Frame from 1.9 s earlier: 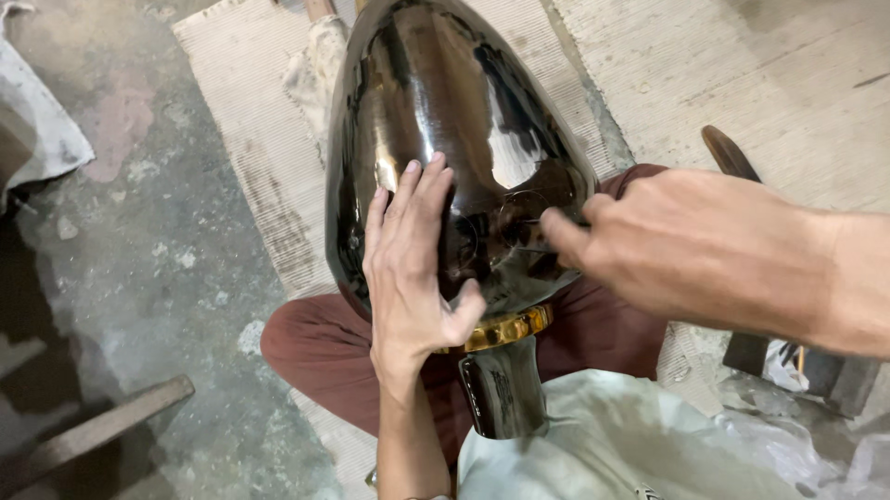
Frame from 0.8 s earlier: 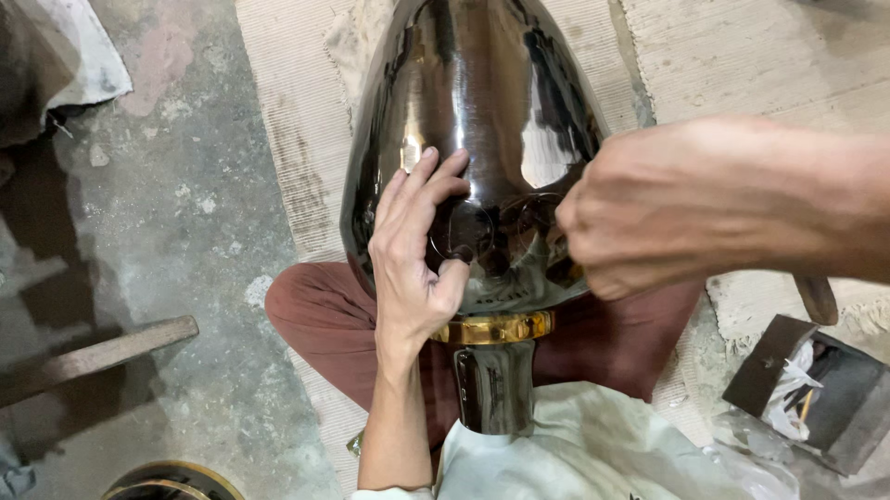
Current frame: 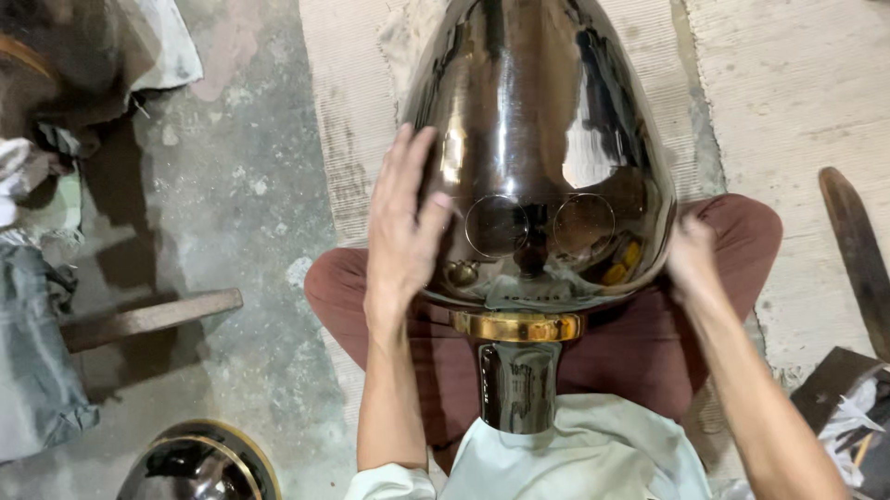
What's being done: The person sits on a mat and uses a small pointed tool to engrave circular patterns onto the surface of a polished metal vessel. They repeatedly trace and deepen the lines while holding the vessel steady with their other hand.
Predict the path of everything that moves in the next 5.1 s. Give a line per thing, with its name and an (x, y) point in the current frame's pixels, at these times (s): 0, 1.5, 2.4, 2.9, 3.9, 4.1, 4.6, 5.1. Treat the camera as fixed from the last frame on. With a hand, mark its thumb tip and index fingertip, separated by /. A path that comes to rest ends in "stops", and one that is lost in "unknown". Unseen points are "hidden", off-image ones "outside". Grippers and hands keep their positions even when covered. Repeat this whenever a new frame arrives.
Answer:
black metal divider compass: hidden (737, 217) (667, 239) (668, 239) (577, 214) (566, 212) (618, 222) (632, 228)
left hand: (449, 190)/(423, 127) (438, 227)/(413, 191) (600, 284)/(602, 230) (601, 286)/(603, 229) (527, 287)/(514, 294) (532, 283)/(517, 291) (589, 291)/(590, 245) unknown
right hand: (652, 190)/(636, 204) (700, 234)/(705, 204) (656, 270)/(656, 209) (666, 264)/(662, 209) (663, 241)/(602, 208) (644, 236)/(609, 206) (644, 252)/(606, 186) (652, 265)/(628, 203)

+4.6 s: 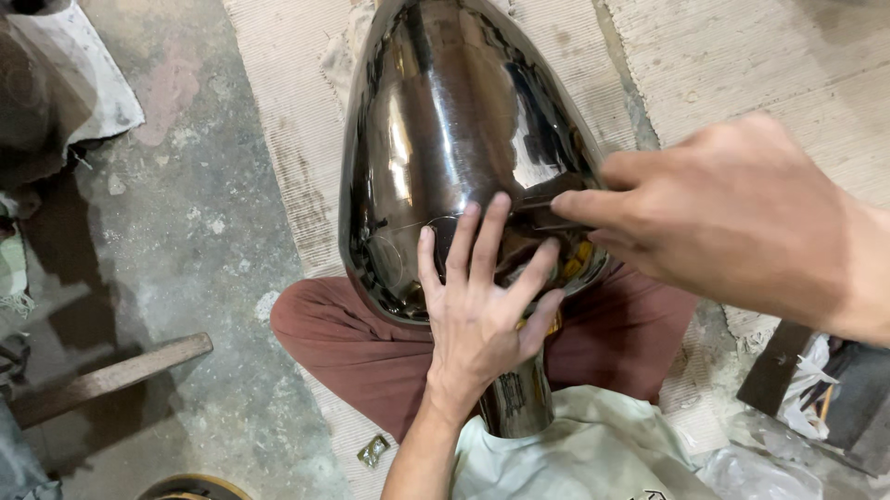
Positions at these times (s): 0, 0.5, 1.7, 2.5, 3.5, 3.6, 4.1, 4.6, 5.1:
black metal divider compass: (573, 224) (588, 227) (590, 214) (550, 211) (578, 171) (588, 172) (595, 185) (601, 198) (556, 203)
right hand: (601, 250)/(556, 190) (611, 261)/(581, 203) (592, 236)/(570, 184) (594, 212)/(564, 195) (634, 173)/(544, 167) (614, 190)/(550, 159) (585, 221)/(624, 224) (570, 188)/(621, 185) (576, 187)/(576, 181)

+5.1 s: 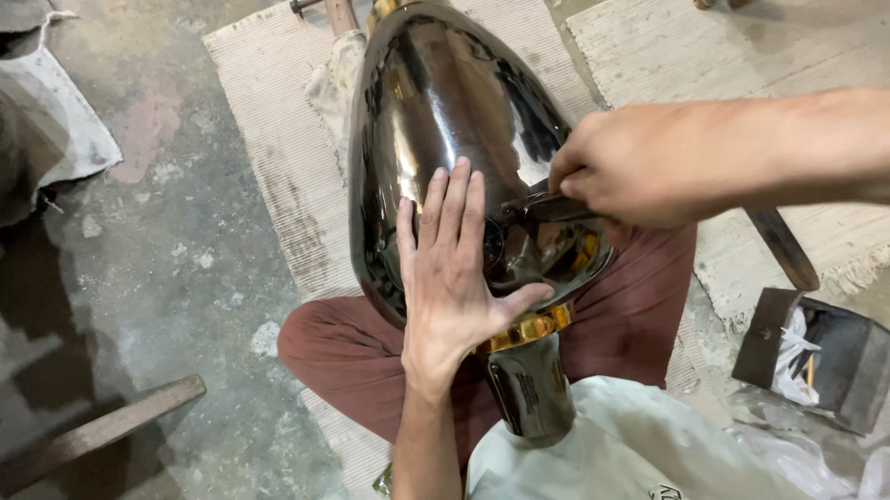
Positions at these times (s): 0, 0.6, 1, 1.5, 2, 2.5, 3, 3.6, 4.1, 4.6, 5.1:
black metal divider compass: (553, 207) (575, 219) (564, 259) (578, 239) (591, 220) (600, 177) (600, 190) (640, 222) (603, 241) stops
left hand: (548, 296)/(472, 173) (539, 293)/(466, 167) (532, 298)/(464, 177) (534, 301)/(456, 180) (481, 286)/(388, 202) (380, 257)/(333, 216) (326, 264)/(321, 211) (535, 292)/(513, 274) (548, 300)/(545, 241) stops
right hand: (573, 189)/(569, 185) (622, 247)/(579, 223) (626, 266)/(593, 230) (612, 198)/(588, 194) (607, 261)/(561, 212) (582, 153)/(563, 190) (588, 182)/(581, 186) (620, 241)/(628, 189) (604, 269)/(593, 214) (613, 270)/(589, 215) (604, 272)/(589, 218)

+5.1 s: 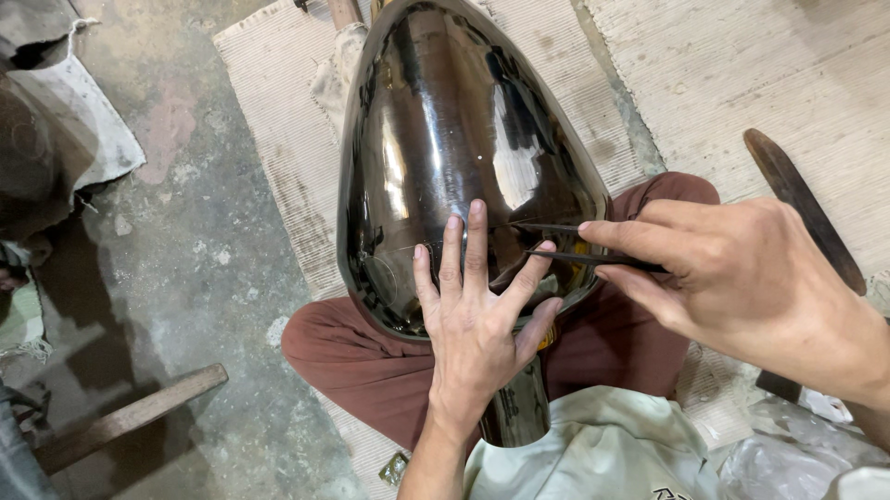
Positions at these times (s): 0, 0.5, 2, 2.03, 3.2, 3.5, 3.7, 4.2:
black metal divider compass: (598, 249) (598, 249) (596, 251) (596, 251) (577, 250) (546, 262) (593, 250) (593, 254)
right hand: (604, 280)/(590, 223) (609, 279)/(591, 225) (610, 281)/(593, 226) (610, 281)/(594, 227) (609, 276)/(583, 234) (599, 279)/(572, 249) (616, 282)/(597, 227) (614, 283)/(598, 228)

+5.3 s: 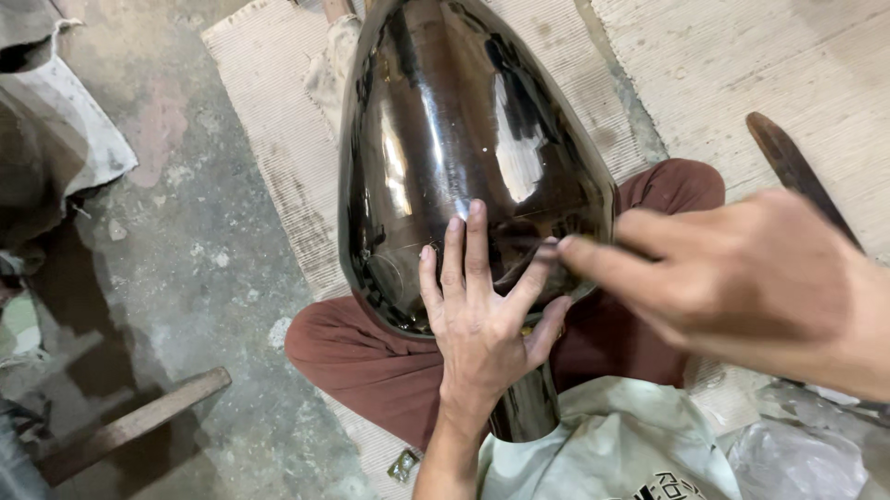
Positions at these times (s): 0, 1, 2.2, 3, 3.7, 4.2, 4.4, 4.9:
black metal divider compass: (570, 246) (584, 239) (546, 212) (578, 237) (582, 233) (552, 230) hidden hidden
left hand: (563, 295)/(550, 241) (561, 292)/(548, 237) (534, 298)/(529, 270) (562, 287)/(545, 239) (562, 286)/(546, 238) (540, 297)/(527, 267) (502, 314)/(492, 315) (511, 309)/(497, 306)
right hand: (628, 265)/(576, 242) (625, 266)/(575, 233) (593, 233)/(554, 202) (604, 266)/(580, 214) (594, 256)/(588, 205) (600, 244)/(572, 209) (584, 242)/(544, 221) (578, 244)/(606, 203)

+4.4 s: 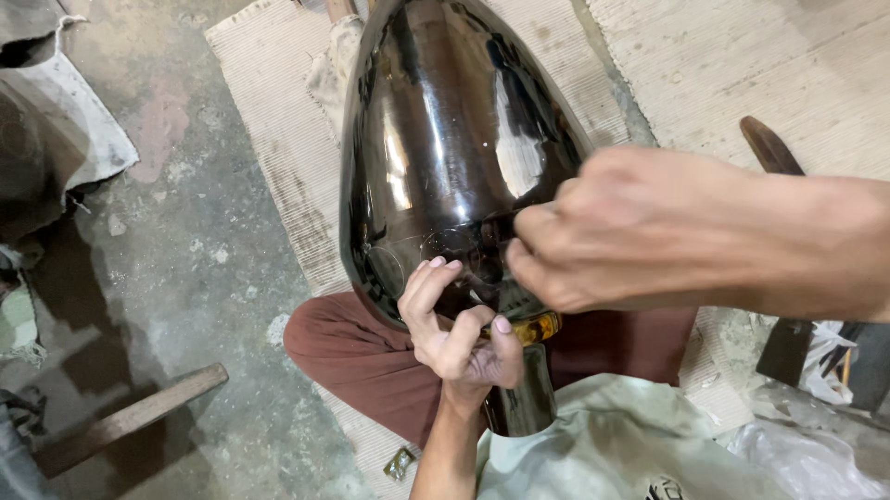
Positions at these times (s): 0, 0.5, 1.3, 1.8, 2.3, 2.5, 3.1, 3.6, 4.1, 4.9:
black metal divider compass: hidden hidden hidden (572, 224) (575, 227) (576, 226) hidden hidden hidden (547, 207)
left hand: (500, 311)/(490, 312) (509, 305)/(495, 303) (521, 299)/(506, 290) (565, 287)/(544, 231) (564, 291)/(545, 233) (563, 290)/(544, 232) (502, 303)/(491, 295) (508, 287)/(499, 283) (554, 254)/(527, 228) (535, 271)/(460, 151)
right hand: (581, 240)/(541, 219) (575, 241)/(602, 201) (593, 234)/(555, 202) (621, 239)/(546, 211) (621, 245)/(555, 218) (621, 244)/(552, 217) (590, 238)/(554, 220) (619, 195)/(567, 164) (590, 222)/(618, 217) (573, 213)/(557, 202)

